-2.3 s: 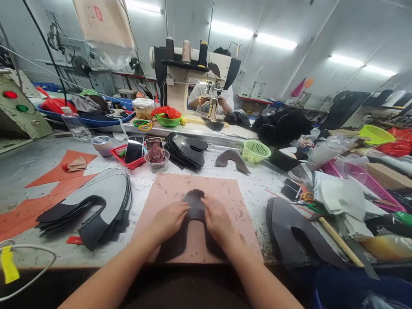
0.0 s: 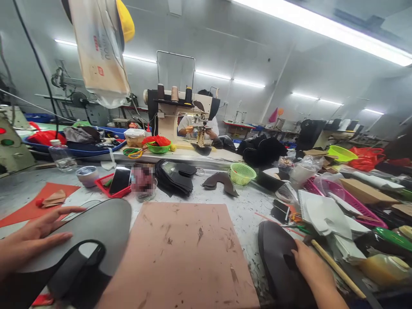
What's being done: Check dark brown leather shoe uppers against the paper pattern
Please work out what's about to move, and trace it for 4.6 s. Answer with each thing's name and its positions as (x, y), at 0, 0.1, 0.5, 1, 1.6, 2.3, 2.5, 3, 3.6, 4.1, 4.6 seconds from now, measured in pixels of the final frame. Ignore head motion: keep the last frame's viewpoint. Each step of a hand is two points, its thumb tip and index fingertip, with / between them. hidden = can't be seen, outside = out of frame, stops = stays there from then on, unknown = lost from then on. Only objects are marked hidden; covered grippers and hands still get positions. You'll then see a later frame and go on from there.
dark brown leather shoe upper: (279, 245) (278, 247) (281, 246) (187, 240) (178, 244) (178, 244) (178, 243) (192, 243) (194, 242) (192, 241) (178, 244)
grey and black shoe upper pattern: hidden (121, 225) (179, 242) (198, 274) hidden hidden hidden hidden hidden hidden hidden
right hand: (294, 249)/(287, 242) (296, 249)/(290, 247) (254, 252)/(253, 254) (208, 241)/(209, 232) (193, 245)/(186, 234) (194, 246)/(188, 235) (193, 244)/(187, 235) (214, 284)/(211, 280) (217, 289)/(214, 290) outside/(210, 303) (183, 236)/(177, 222)

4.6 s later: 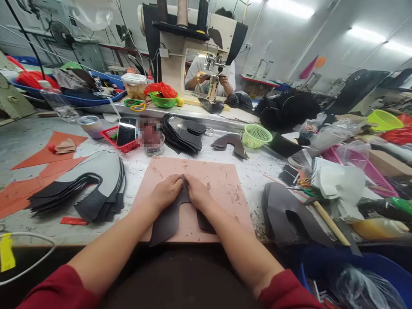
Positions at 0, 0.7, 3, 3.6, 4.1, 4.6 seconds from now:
dark brown leather shoe upper: (183, 192) (178, 190) (231, 137) stops
dark brown leather shoe upper: (283, 202) (283, 202) hidden (279, 196) (297, 196) (203, 190)
grey and black shoe upper pattern: (102, 167) (102, 167) (102, 167) (183, 183) (188, 184) (179, 176)
left hand: (181, 185)/(184, 183) (162, 249)/(175, 238) unknown
right hand: (188, 186)/(182, 175) (174, 202)/(174, 182) unknown

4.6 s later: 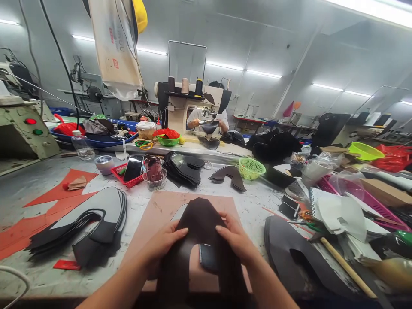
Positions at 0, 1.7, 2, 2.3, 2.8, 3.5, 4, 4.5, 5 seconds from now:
dark brown leather shoe upper: (200, 225) (199, 224) (203, 217) (204, 219) (203, 218) (184, 221) (182, 224) stops
left hand: (189, 233)/(194, 225) (198, 222)/(202, 214) (202, 226)/(204, 212) (205, 233)/(205, 212) unknown
right hand: (216, 230)/(212, 219) (206, 234)/(201, 227) (222, 260)/(219, 259) (222, 260)/(219, 261) (217, 281)/(206, 272) (192, 221)/(186, 209) (174, 238)/(179, 214) (185, 251)/(180, 235) (184, 232)/(180, 239)

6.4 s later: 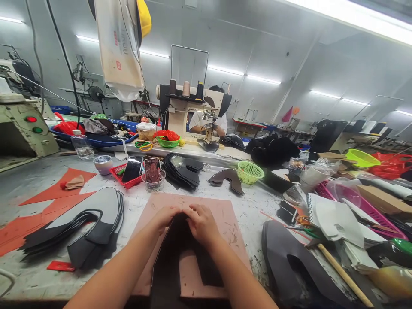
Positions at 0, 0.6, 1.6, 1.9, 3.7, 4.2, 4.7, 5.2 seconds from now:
dark brown leather shoe upper: (180, 233) (179, 239) (190, 236) (192, 239) (227, 175) stops
dark brown leather shoe upper: (285, 245) (285, 245) (285, 245) (285, 245) (245, 279) (190, 247) (189, 224) (190, 224)
grey and black shoe upper pattern: (103, 203) (103, 203) (103, 203) (103, 203) (192, 219) (188, 213) hidden hidden
left hand: (184, 211)/(181, 215) (185, 214)/(178, 217) (195, 213)/(187, 215) (198, 216)/(189, 219) (190, 227)/(192, 220) (185, 238)/(188, 234) (179, 220)/(183, 215) (180, 220)/(184, 215)
right hand: (190, 219)/(182, 211) (187, 220)/(182, 218) (199, 217)/(197, 214) (198, 218)/(198, 218) (261, 269)/(248, 254) (202, 241)/(201, 215) (198, 222)/(192, 216) (198, 222)/(193, 216)

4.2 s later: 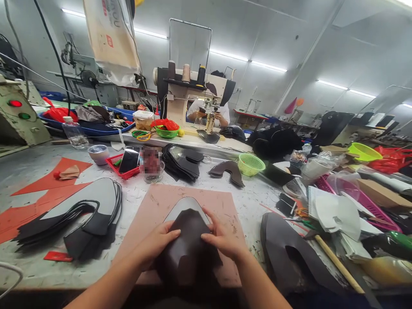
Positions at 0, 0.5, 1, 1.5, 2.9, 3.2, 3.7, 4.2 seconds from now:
dark brown leather shoe upper: (189, 237) (188, 214) (189, 214) (192, 213) (198, 211) (194, 211) (193, 212) (191, 213)
left hand: (185, 230)/(188, 224) (178, 211)/(182, 205) (179, 210)/(183, 205) (187, 214)/(196, 208) (203, 221)/(206, 208) (189, 218)/(196, 205) (187, 215)/(193, 209) (188, 215)/(193, 209)
right hand: (202, 233)/(201, 206) (197, 212)/(191, 207) (198, 212)/(193, 206) (198, 216)/(194, 208) (219, 277)/(209, 263) (206, 228)/(199, 221) (181, 240)/(175, 231) outside/(148, 265)

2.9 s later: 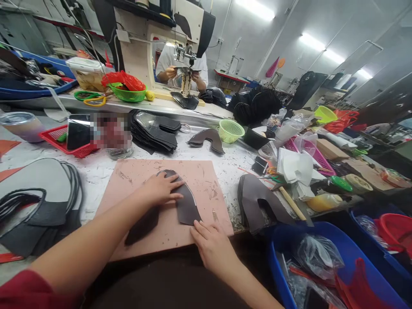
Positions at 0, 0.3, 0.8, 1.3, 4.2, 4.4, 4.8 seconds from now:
dark brown leather shoe upper: (176, 186) (170, 187) (169, 188) (167, 190) (204, 135) stops
grey and black shoe upper pattern: (46, 179) (46, 179) (46, 179) (46, 179) (20, 183) (48, 170) (159, 188)
left hand: (181, 195)/(184, 182) (166, 195)/(173, 181) (164, 192)/(170, 185) (165, 192)/(170, 185) outside (5, 171)/outside (156, 215)/(159, 196)
right hand: (199, 240)/(189, 231) (184, 202)/(176, 196) (158, 218)/(150, 210) (130, 288)/(120, 250) (261, 191)/(259, 193) (263, 191)/(264, 193) (268, 193)/(264, 196)

